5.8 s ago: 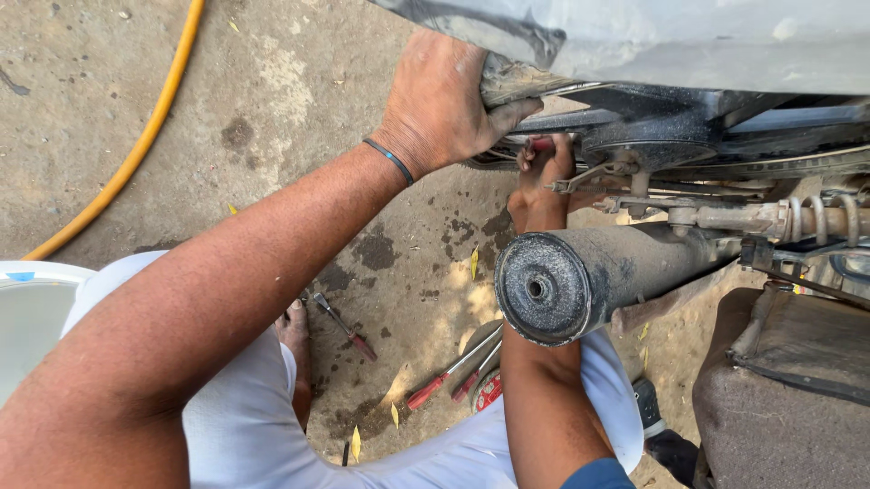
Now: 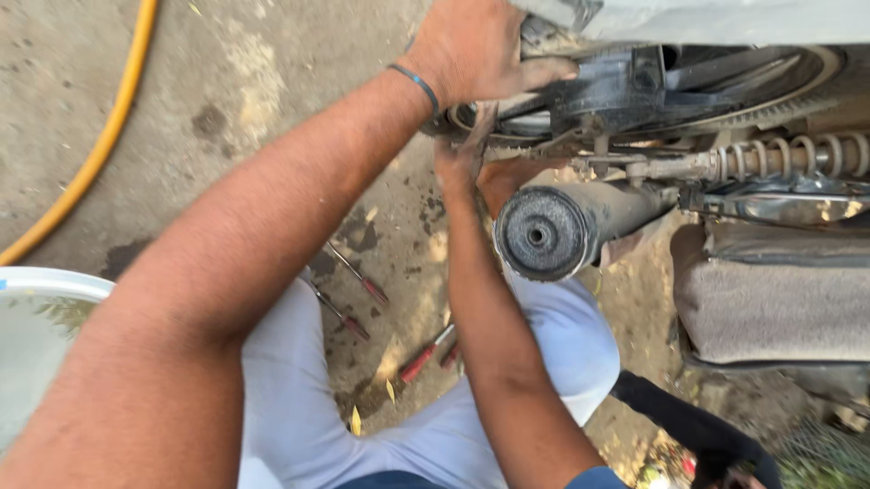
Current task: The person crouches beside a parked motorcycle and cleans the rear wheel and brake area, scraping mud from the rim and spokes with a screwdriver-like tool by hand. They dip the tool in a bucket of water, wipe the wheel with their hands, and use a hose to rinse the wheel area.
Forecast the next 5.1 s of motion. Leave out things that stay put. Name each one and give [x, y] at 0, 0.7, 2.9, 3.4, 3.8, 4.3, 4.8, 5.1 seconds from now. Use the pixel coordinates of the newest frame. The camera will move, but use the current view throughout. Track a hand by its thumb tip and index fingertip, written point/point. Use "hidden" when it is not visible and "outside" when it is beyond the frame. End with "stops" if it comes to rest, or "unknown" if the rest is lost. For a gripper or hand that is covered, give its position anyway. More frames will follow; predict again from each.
motorcycle rear wheel: [612, 92] [612, 93] hidden hidden hidden [598, 64] stops
left hand: [565, 76]/[553, 11] [544, 80]/[522, 34] unknown
right hand: [426, 118]/[487, 86] [440, 111]/[486, 92] [477, 363]/[470, 366] [468, 388]/[465, 389] unknown

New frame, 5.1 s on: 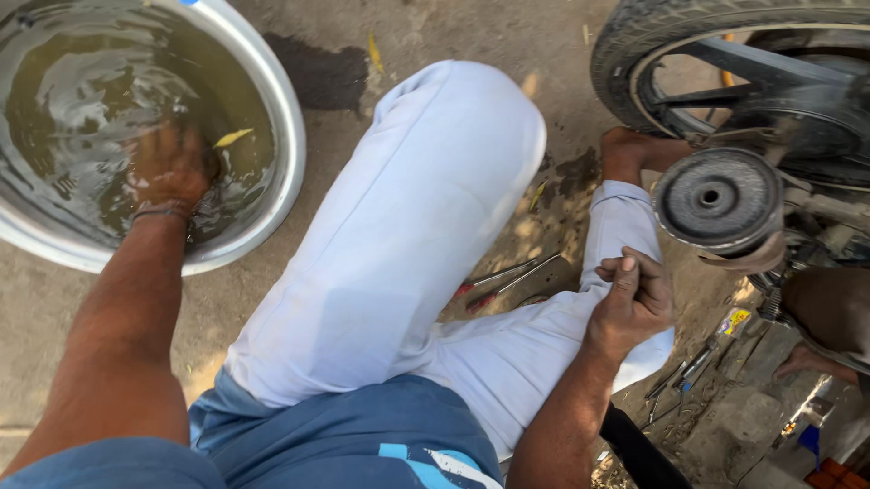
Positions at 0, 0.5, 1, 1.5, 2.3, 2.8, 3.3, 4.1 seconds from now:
left hand: [220, 141]/[205, 95] [187, 177]/[186, 159] [194, 180]/[187, 179] [171, 175]/[169, 178] [161, 169]/[165, 165] [165, 165]/[161, 148] outside [609, 112]/[596, 96]
right hand: [630, 256]/[626, 252] [607, 245]/[606, 240] [593, 241]/[592, 236] [589, 239]/[587, 233] [580, 243]/[577, 236] [578, 237]/[576, 230] [591, 193]/[605, 175] [593, 119]/[590, 115]

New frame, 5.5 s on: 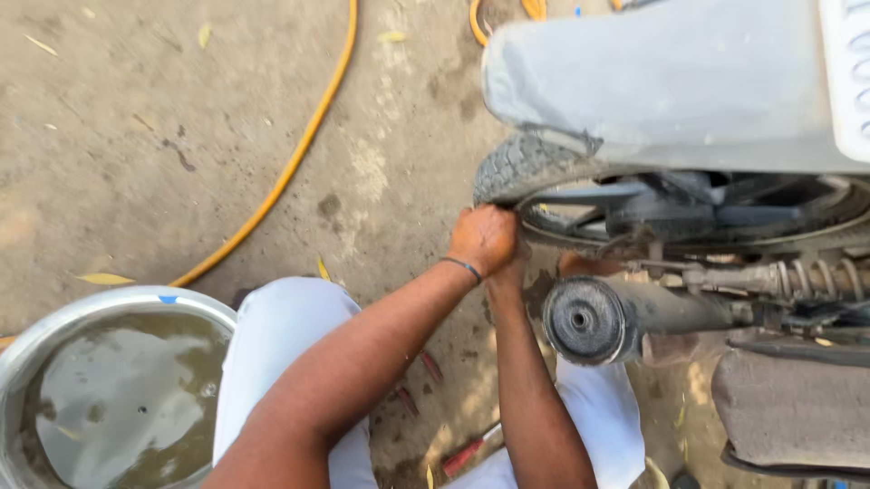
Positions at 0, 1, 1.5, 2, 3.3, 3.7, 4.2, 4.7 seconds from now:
left hand: [513, 221]/[507, 228] [498, 267]/[511, 242] [498, 267]/[507, 248] [499, 273]/[508, 247] [537, 231]/[535, 224] [560, 230]/[561, 220] [543, 229]/[549, 221] [541, 231]/[571, 210]
right hand: [492, 223]/[495, 210] [557, 203]/[560, 204] [554, 204]/[557, 206] [546, 201]/[542, 209] [512, 264]/[509, 268] [511, 260]/[507, 264] [510, 258]/[507, 262] [503, 254]/[500, 258]

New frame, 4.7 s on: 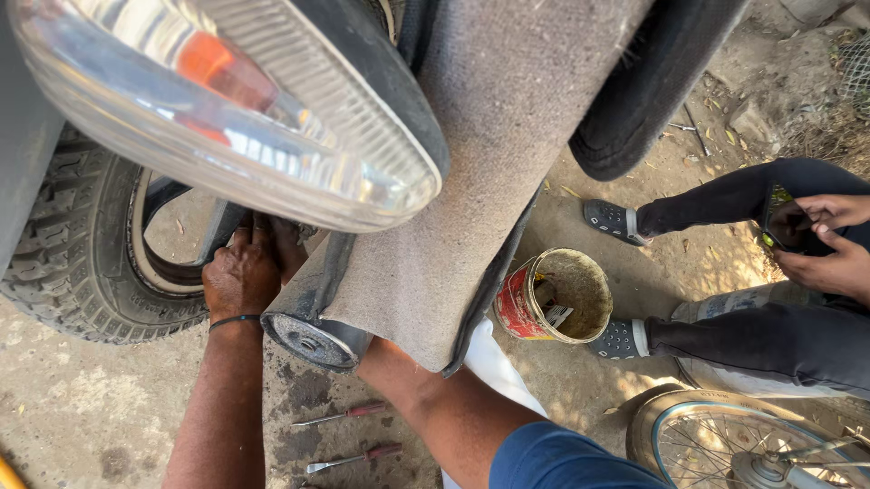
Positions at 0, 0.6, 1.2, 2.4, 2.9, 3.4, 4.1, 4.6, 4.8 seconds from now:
orange air hose: [8, 475] [8, 475] [8, 475] [8, 475] [8, 475] [8, 475] outside [117, 486] [245, 380]
left hand: [264, 249]/[258, 206] [268, 248]/[251, 207] [266, 251]/[256, 210] [284, 243]/[263, 215] [282, 251]/[262, 211] [277, 248]/[264, 204] outside [126, 488]/[110, 488] outside/[257, 486]
right hand: [273, 295]/[281, 295] [273, 289]/[280, 288] [268, 270]/[275, 269] [307, 203]/[311, 203] [306, 200]/[308, 200] [265, 194]/[269, 192] [293, 326]/[306, 319] [195, 402]/[208, 388] [188, 360]/[202, 353]

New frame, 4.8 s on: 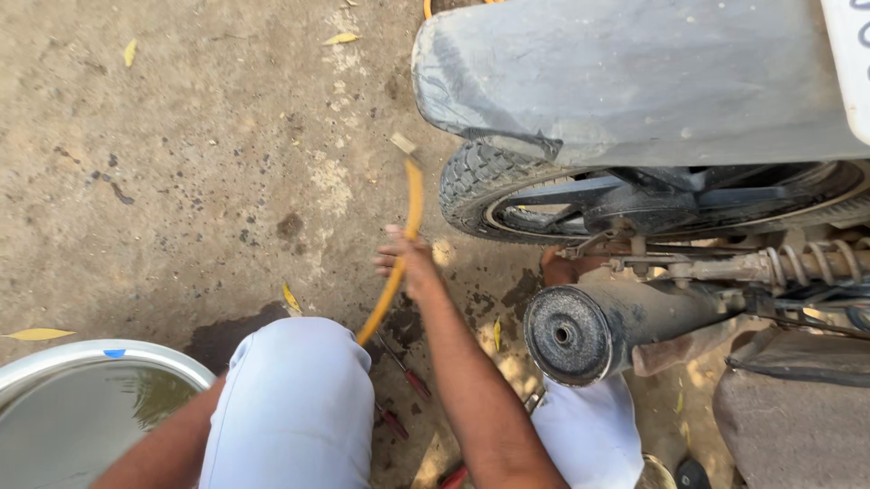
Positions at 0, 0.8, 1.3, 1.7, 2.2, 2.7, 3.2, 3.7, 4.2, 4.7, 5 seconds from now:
orange air hose: [396, 274] [453, 354] outside [473, 438] [493, 354] [491, 314] [494, 292] [491, 295] [487, 301] stops
motorcycle rear wheel: [646, 201] [646, 201] [659, 207] [667, 210] [680, 209] [700, 205] [675, 187] [682, 198] [690, 198] [707, 199] [703, 202]
left hand: [326, 352]/[327, 339] [351, 189]/[355, 160] [474, 185]/[456, 135] [512, 195]/[496, 139] [532, 192]/[512, 151] [559, 184]/[553, 122] [555, 177]/[550, 121] [552, 181]/[546, 125] [553, 182]/[543, 128] [546, 185]/[535, 124] [544, 184]/[531, 122]
right hand: [398, 228]/[400, 232] [474, 309]/[478, 307] outside [565, 355]/[525, 382] [618, 175]/[602, 203] [604, 150]/[592, 165] [633, 137]/[602, 156] [627, 142]/[601, 160] [626, 142]/[598, 160] [616, 147]/[591, 164] [610, 154]/[591, 165]

